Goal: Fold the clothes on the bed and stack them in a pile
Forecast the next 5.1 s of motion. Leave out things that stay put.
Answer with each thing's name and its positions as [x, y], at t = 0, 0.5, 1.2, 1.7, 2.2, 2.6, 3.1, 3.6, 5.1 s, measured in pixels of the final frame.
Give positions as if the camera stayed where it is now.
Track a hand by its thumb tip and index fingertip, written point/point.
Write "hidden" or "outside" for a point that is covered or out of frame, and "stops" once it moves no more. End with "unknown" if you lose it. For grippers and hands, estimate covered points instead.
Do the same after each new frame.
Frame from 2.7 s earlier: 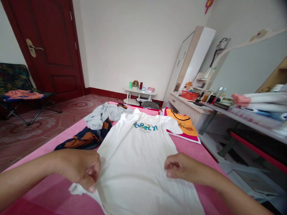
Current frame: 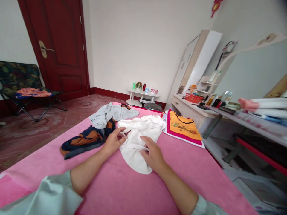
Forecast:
white T-shirt: [139, 137] [142, 136] [157, 143] [153, 138] [141, 158] [141, 155] [141, 155] [147, 146] [144, 144]
navy and orange garment: [86, 139] [86, 139] [86, 139] [86, 139] [86, 139] [81, 139] [79, 126] stops
light grey garment: [111, 113] [111, 113] [111, 113] [111, 113] [111, 113] [111, 113] [117, 112] [102, 112] [102, 112]
left hand: [127, 138]/[126, 129] [133, 140]/[136, 141] [137, 161]/[142, 146] [133, 137]/[135, 139] [114, 125]/[113, 121] [102, 128]/[106, 121] [114, 122]/[113, 117] [131, 109]/[129, 108] [132, 125]/[133, 124]
right hand: [144, 150]/[141, 137] [143, 153]/[143, 134] [205, 125]/[207, 122] [153, 163]/[152, 162] [149, 148]/[150, 138] [149, 149]/[150, 141] [150, 147]/[150, 140] [150, 147]/[150, 140] [173, 116]/[172, 119]

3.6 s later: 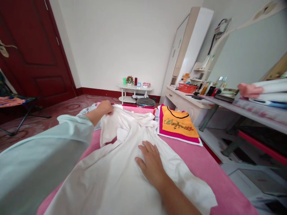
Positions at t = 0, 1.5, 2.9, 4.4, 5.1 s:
white T-shirt: [132, 158] [132, 151] hidden [131, 155] [127, 153]
left hand: [114, 110]/[112, 110] [116, 130]/[118, 128] [118, 131]/[120, 126] [105, 121]/[103, 116] [98, 119]/[99, 117]
right hand: [138, 158]/[138, 147] [164, 113]/[164, 117] unknown

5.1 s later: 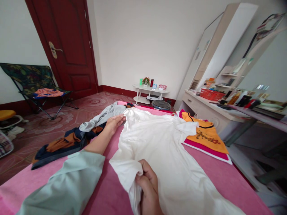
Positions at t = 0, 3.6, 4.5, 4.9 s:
white T-shirt: [155, 155] [155, 162] [154, 155] [154, 153]
left hand: [123, 117]/[124, 115] [141, 165]/[144, 159] unknown
right hand: [135, 176]/[135, 180] [215, 184]/[219, 192] [199, 127]/[200, 124] [195, 122]/[194, 121]

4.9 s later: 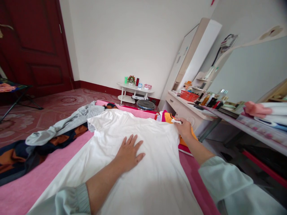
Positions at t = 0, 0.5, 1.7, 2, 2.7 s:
right hand: [176, 123]/[175, 121] [155, 158]/[155, 146] [176, 122]/[177, 119] [172, 123]/[171, 124] [143, 127]/[145, 122]

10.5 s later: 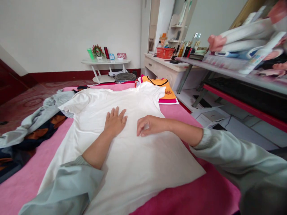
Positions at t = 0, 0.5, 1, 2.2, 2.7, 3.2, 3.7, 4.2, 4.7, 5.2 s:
right hand: [141, 135]/[137, 135] [145, 151]/[141, 150] [158, 123]/[157, 124] [118, 105]/[120, 112] [118, 104]/[119, 118] [118, 104]/[118, 118] [120, 105]/[122, 115] [119, 106]/[122, 116] [118, 107]/[121, 116] [124, 99]/[121, 113]

